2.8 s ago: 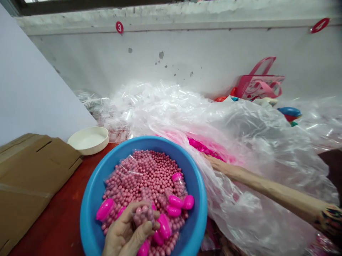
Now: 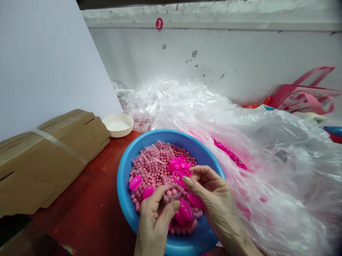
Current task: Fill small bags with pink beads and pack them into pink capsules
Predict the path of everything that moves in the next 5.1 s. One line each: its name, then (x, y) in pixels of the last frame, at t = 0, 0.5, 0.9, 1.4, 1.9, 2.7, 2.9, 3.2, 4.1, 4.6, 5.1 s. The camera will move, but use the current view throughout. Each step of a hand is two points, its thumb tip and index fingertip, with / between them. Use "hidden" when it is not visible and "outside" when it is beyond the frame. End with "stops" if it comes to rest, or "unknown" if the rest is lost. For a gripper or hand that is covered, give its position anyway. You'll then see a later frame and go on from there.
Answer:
clear capsule of pink beads: (172, 196) (179, 201) (176, 199) (179, 204) (173, 201) (171, 204) (173, 205) (170, 206) (171, 205) (177, 211) (178, 207)
pink capsule lid: (180, 179) (180, 183) (180, 187) (184, 193) (176, 189) (173, 189) (175, 190) (172, 192) (172, 192) (183, 201) (180, 199)
left hand: (178, 199)/(177, 188) (183, 204)/(186, 195) (177, 205)/(174, 192) (180, 210)/(175, 193) (170, 191)/(172, 183) (169, 188)/(171, 180) (170, 190)/(172, 180) (168, 191)/(170, 182) (167, 192)/(167, 179) (176, 202)/(171, 175) (180, 209)/(181, 187)
right hand: (184, 179)/(192, 173) (185, 183)/(184, 180) (198, 198)/(184, 190) (192, 197)/(182, 190) (174, 214)/(181, 182) (191, 204)/(178, 183) (188, 198)/(176, 186) (185, 210)/(176, 190) (168, 207)/(180, 182) (190, 204)/(192, 178) (184, 216)/(178, 198)

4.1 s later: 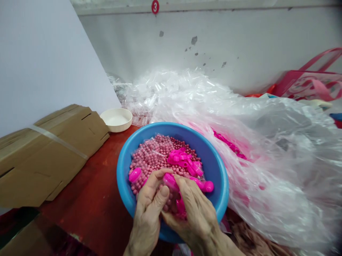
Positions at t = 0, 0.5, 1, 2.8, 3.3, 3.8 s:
clear capsule of pink beads: (170, 195) (175, 201) (177, 197) hidden hidden outside
pink capsule lid: (171, 182) (181, 190) (179, 189) hidden hidden outside
left hand: (166, 183)/(166, 171) (174, 192)/(170, 167) (178, 198)/(180, 178) unknown
right hand: (167, 197)/(178, 172) (188, 193)/(191, 168) (182, 205)/(176, 188) unknown

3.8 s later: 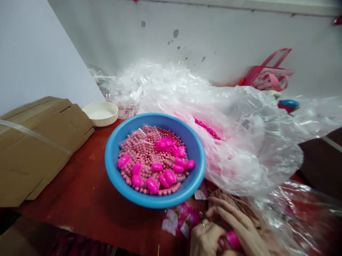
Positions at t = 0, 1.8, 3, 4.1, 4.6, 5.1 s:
clear capsule of pink beads: (227, 242) hidden (201, 226) (204, 236) (174, 176) (177, 172)
pink capsule lid: (233, 239) hidden (206, 223) (205, 227) (194, 199) (186, 179)
right hand: (219, 208)/(207, 203) (198, 218)/(193, 214) (215, 200)/(195, 206) unknown

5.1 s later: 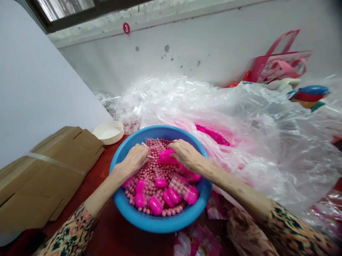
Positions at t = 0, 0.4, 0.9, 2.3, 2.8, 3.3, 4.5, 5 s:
bunch of pink plastic lids: (168, 156) (165, 156) (172, 162) (169, 156) stops
clear capsule of pink beads: hidden (141, 153) (158, 174) (176, 195) (172, 197) (219, 255) hidden hidden
pink capsule lid: hidden hidden hidden (186, 188) (178, 190) (226, 247) hidden hidden
left hand: (148, 158)/(147, 156) (142, 160)/(144, 156) (162, 173)/(163, 164) (188, 205)/(186, 192) (185, 199)/(184, 202) outside/(232, 254) outside outside
right hand: (172, 153)/(169, 152) (164, 154)/(163, 151) (183, 158)/(177, 155) (186, 185)/(180, 179) (182, 195)/(169, 183) outside/(218, 228) (232, 243)/(227, 248) (223, 234)/(219, 246)

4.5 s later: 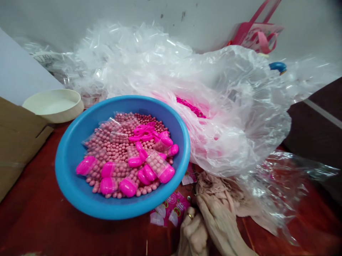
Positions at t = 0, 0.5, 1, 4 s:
pink capsule lid: hidden hidden (213, 226) (220, 243)
left hand: (218, 234)/(218, 222) (219, 231)/(219, 215) (214, 223)/(212, 225) outside
right hand: (199, 200)/(195, 203) (193, 195)/(189, 203) (223, 186)/(215, 200) (202, 204)/(193, 212)

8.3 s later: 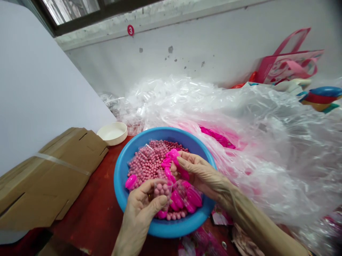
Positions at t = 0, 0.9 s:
right hand: (176, 160)/(174, 163) (176, 163)/(172, 173)

